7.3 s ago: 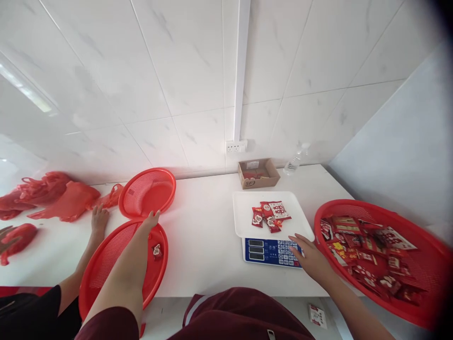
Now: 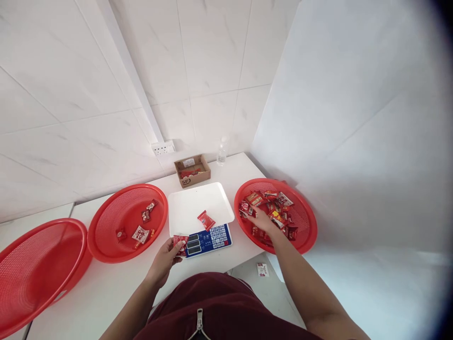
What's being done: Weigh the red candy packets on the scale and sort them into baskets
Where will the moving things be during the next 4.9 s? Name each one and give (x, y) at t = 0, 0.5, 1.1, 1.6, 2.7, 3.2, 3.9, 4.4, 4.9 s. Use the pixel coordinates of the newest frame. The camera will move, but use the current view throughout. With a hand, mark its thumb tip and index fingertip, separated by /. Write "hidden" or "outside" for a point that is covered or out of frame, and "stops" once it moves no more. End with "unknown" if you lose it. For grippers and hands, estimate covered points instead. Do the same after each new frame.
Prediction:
plain red candy packet: (206, 220) (206, 220) (206, 220) (204, 222) (208, 211) (208, 211) (208, 211) (205, 209) (202, 210)
pink-red candy packet with white logo: (180, 244) (182, 241) (180, 244) (169, 250) (184, 222) stops
small yellow and red candy packet: hidden hidden (218, 208) (171, 216) stops
red candy packet with white pattern: hidden hidden (213, 206) (195, 203) stops
red candy packet with round emblem: hidden hidden (212, 203) (194, 206) stops
small red candy packet: hidden hidden hidden hidden hidden hidden (241, 212) (209, 220) (209, 220)
left hand: (184, 240)/(184, 241) (186, 240)/(188, 241) (187, 240)/(187, 242) (177, 244)/(178, 247) (166, 241)/(165, 235) (165, 241)/(168, 242) (170, 243)/(172, 243) (167, 247)/(170, 246) (169, 249)/(171, 248)
right hand: (246, 216)/(247, 206) (267, 221)/(267, 217) (217, 198)/(217, 194) (207, 220)/(204, 212) (226, 214)/(226, 207) unknown

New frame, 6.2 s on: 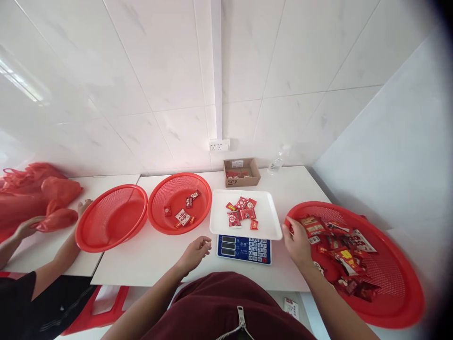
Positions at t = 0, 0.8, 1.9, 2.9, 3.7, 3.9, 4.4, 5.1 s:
red plastic basket: (112, 217) (112, 217) (112, 217) (112, 217) (112, 217) (112, 217) (147, 188) (172, 208)
red plastic basket: (180, 203) (180, 203) (180, 203) (180, 205) (147, 240) (119, 260) (88, 253) (98, 261)
left hand: (212, 243)/(212, 242) (216, 252)/(215, 250) (258, 226)/(250, 204) (162, 222)/(145, 214) (135, 212)/(139, 203) (127, 217)/(138, 208) (144, 212)/(153, 206) (179, 234)/(180, 238)
right hand: (284, 225)/(283, 217) (253, 231)/(249, 223) (303, 261)/(297, 253) (274, 242)/(271, 235) (234, 246)/(236, 241) (236, 240)/(236, 236) (241, 235)/(240, 231) (243, 226)/(243, 212)

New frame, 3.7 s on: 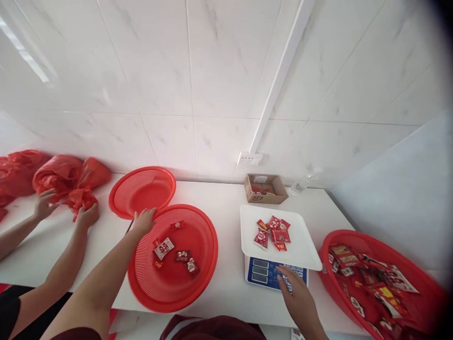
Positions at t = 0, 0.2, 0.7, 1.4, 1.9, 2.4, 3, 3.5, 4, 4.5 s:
red plastic basket: (143, 193) (143, 193) (178, 195) (206, 222) (211, 233) stops
red plastic basket: (173, 257) (142, 282) (114, 274) (127, 285) stops
plain red candy packet: (280, 236) (280, 236) (280, 236) (280, 236) (279, 236) (276, 230) (225, 226) stops
pink-red candy packet with white logo: (261, 238) (261, 238) (261, 238) (261, 238) (261, 238) (261, 238) (271, 243) (216, 224) stops
small yellow and red candy packet: (263, 225) (263, 225) (263, 225) (263, 225) (263, 225) (263, 225) (263, 225) (263, 223) (220, 236) (220, 236)
left hand: (154, 221)/(158, 210) (146, 225)/(157, 216) (168, 223)/(176, 216) (210, 253)/(209, 258) (217, 266)/(216, 273) (224, 274)/(226, 267) (225, 275)/(228, 271) stops
right hand: (279, 275)/(275, 268) (281, 269)/(277, 262) (287, 263)/(281, 256) (279, 250)/(278, 234) (282, 244)/(274, 232) (274, 234)/(271, 226) (270, 246)/(261, 237) (261, 231)/(255, 224) (253, 219)/(251, 212) (280, 234)/(272, 228)

